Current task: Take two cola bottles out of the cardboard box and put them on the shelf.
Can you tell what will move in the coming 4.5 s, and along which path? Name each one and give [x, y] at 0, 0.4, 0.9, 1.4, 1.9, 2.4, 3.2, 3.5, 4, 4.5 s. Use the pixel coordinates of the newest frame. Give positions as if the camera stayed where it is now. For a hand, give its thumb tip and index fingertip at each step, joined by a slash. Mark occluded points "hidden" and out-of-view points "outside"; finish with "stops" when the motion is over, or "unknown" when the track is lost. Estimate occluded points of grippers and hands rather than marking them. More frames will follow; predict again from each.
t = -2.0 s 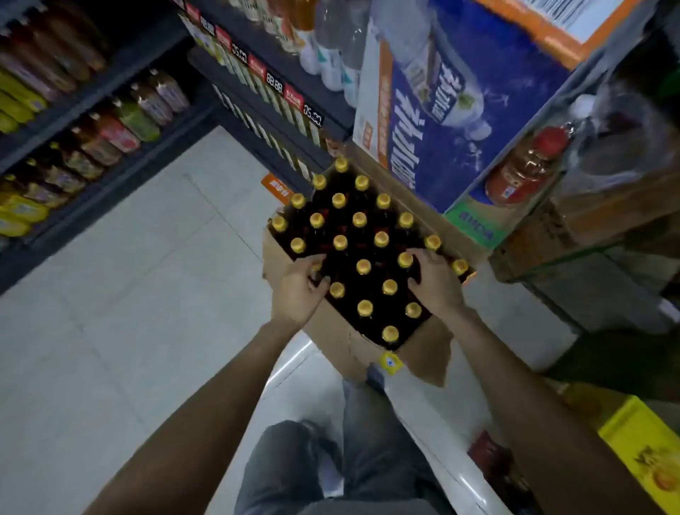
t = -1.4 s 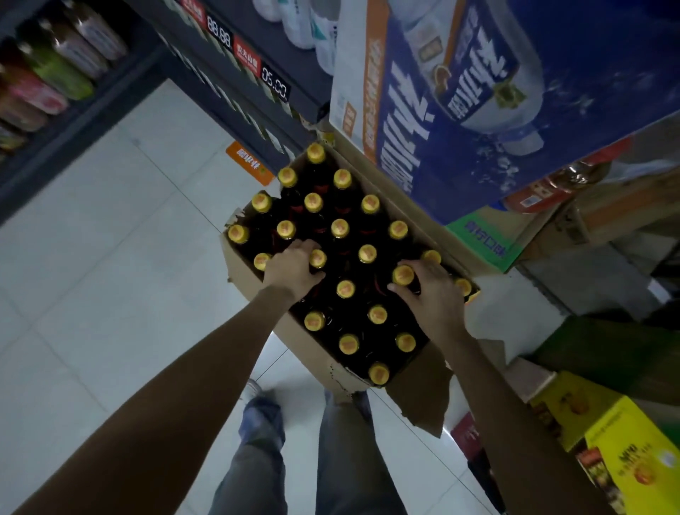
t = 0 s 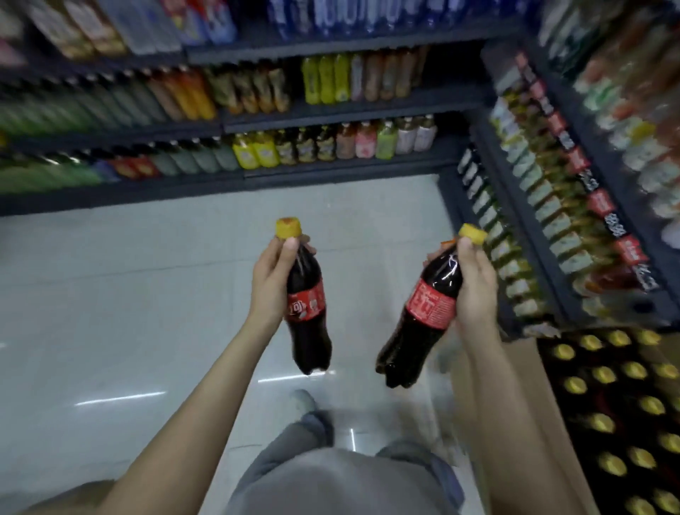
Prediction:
yellow-capped cola bottle: [305, 299] outside outside outside outside outside outside outside outside hidden
yellow-capped cola bottle: [430, 306] [136, 129] outside outside outside outside outside outside outside hidden
left hand: [297, 240]/[309, 246] outside/[2, 90] outside outside outside outside outside outside outside [252, 189]/[260, 191]
right hand: [457, 232]/[443, 249] [139, 69]/[153, 83] outside outside outside outside outside outside outside [284, 251]/[310, 257]

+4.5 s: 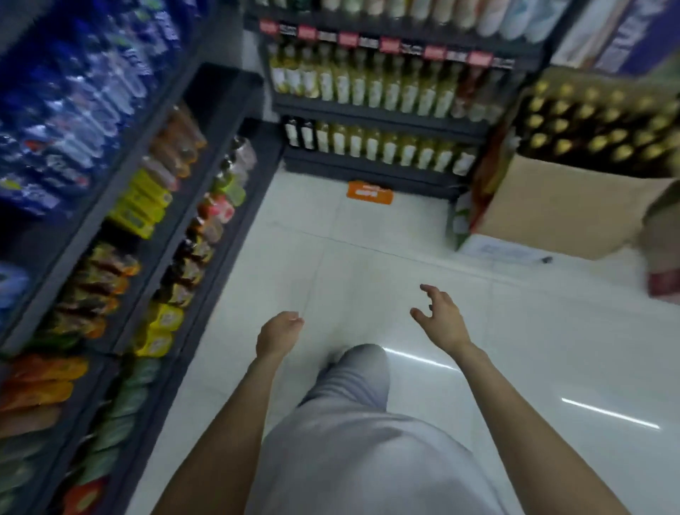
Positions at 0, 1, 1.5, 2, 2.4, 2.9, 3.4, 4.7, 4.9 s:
yellow-capped cola bottle: hidden [601, 146] [582, 161] [611, 134] [627, 102] [567, 124] [291, 287] outside outside
yellow-capped cola bottle: hidden [628, 132] [606, 151] [637, 118] outside [621, 77] [314, 205] outside outside
left hand: [302, 321]/[301, 316] [607, 150]/[583, 139] [597, 168]/[570, 148] [627, 137]/[597, 123] [651, 100]/[607, 103] [574, 91]/[520, 124] [319, 268]/[255, 276] outside outside
right hand: [412, 309]/[422, 286] [650, 137]/[642, 124] [612, 157]/[581, 146] [637, 129]/[615, 112] outside [607, 37]/[590, 49] [290, 225]/[245, 163] outside outside

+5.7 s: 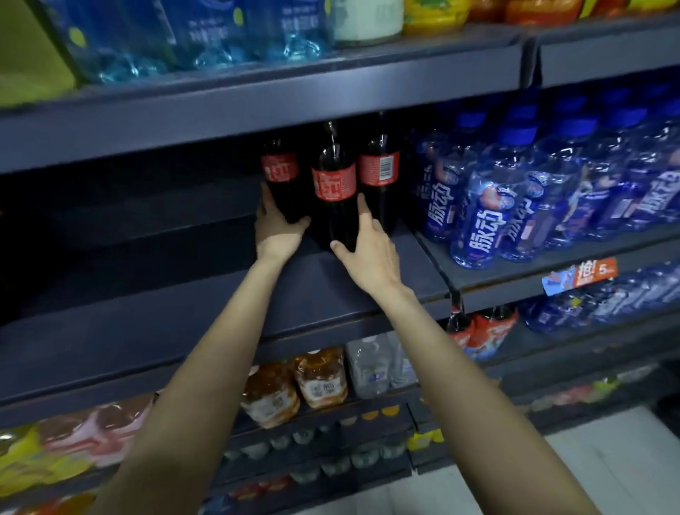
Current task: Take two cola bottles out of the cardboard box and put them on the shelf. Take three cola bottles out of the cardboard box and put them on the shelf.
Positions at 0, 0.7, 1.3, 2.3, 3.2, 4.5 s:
left hand: [311, 216]/[267, 182] outside outside unknown
right hand: [334, 240]/[363, 192] outside unknown

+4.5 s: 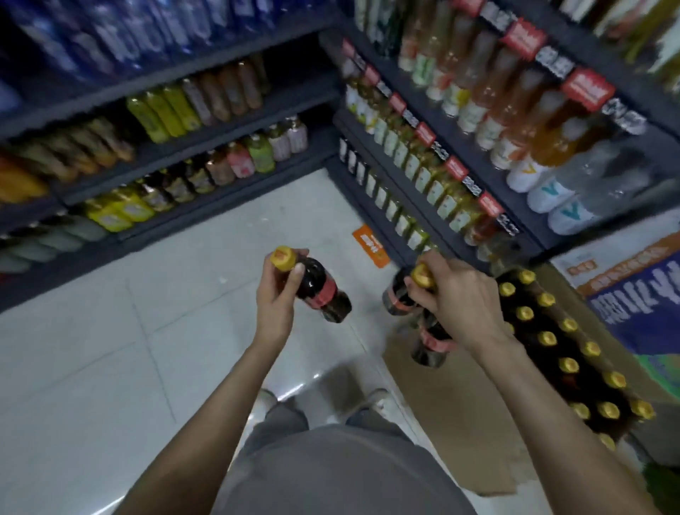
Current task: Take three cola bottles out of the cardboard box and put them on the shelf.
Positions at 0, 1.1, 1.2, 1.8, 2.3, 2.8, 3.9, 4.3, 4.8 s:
yellow-capped cola bottle: [314, 286] outside outside outside outside outside stops
yellow-capped cola bottle: [404, 292] outside outside outside outside outside outside outside outside
yellow-capped cola bottle: [433, 334] outside outside outside outside outside outside outside outside
left hand: [302, 264]/[304, 257] outside outside outside outside outside outside outside outside
right hand: [409, 280]/[427, 266] outside outside outside outside outside outside outside outside

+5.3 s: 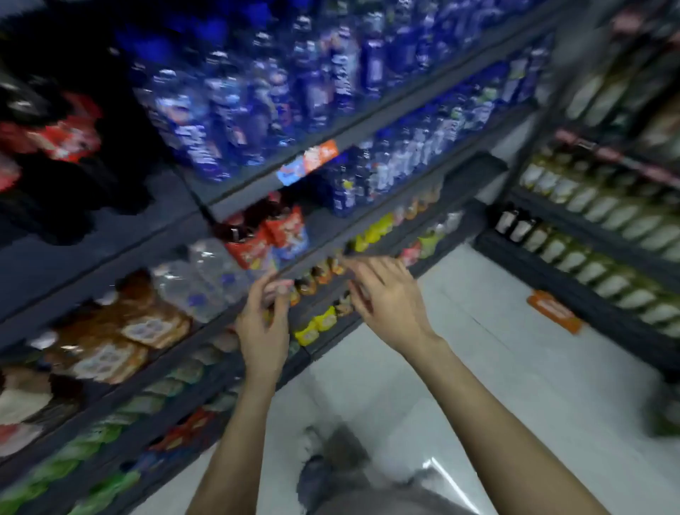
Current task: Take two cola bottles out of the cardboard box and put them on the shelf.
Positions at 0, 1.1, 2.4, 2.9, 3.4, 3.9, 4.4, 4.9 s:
yellow-capped cola bottle: hidden outside outside outside outside [38, 271] [21, 164] [35, 165]
yellow-capped cola bottle: hidden outside outside outside [601, 389] [199, 197] [103, 125] [99, 119]
left hand: [281, 285]/[280, 271] outside outside outside outside [77, 251]/outside [47, 148]/outside [95, 215]/[10, 187]
right hand: [354, 278]/[348, 263] outside outside outside [560, 390]/[562, 351] [178, 209]/[187, 161] [88, 129]/[123, 91] [159, 177]/[157, 118]

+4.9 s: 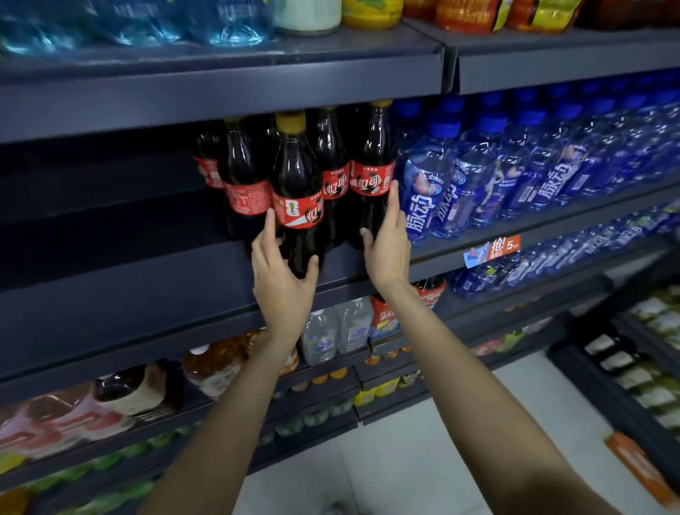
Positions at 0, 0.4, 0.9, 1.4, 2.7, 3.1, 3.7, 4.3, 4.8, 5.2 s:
yellow-capped cola bottle: outside outside outside outside outside outside outside outside outside [78, 286]
yellow-capped cola bottle: outside outside outside outside outside outside outside outside [420, 514] [202, 294]
left hand: [314, 253]/[266, 211] [372, 274]/[364, 247] [585, 512]/[597, 502] outside outside outside outside outside outside [112, 291]/[52, 247]
right hand: [368, 230]/[399, 181] [392, 276]/[402, 234] outside outside outside outside outside outside outside/[456, 472] [170, 290]/[209, 237]

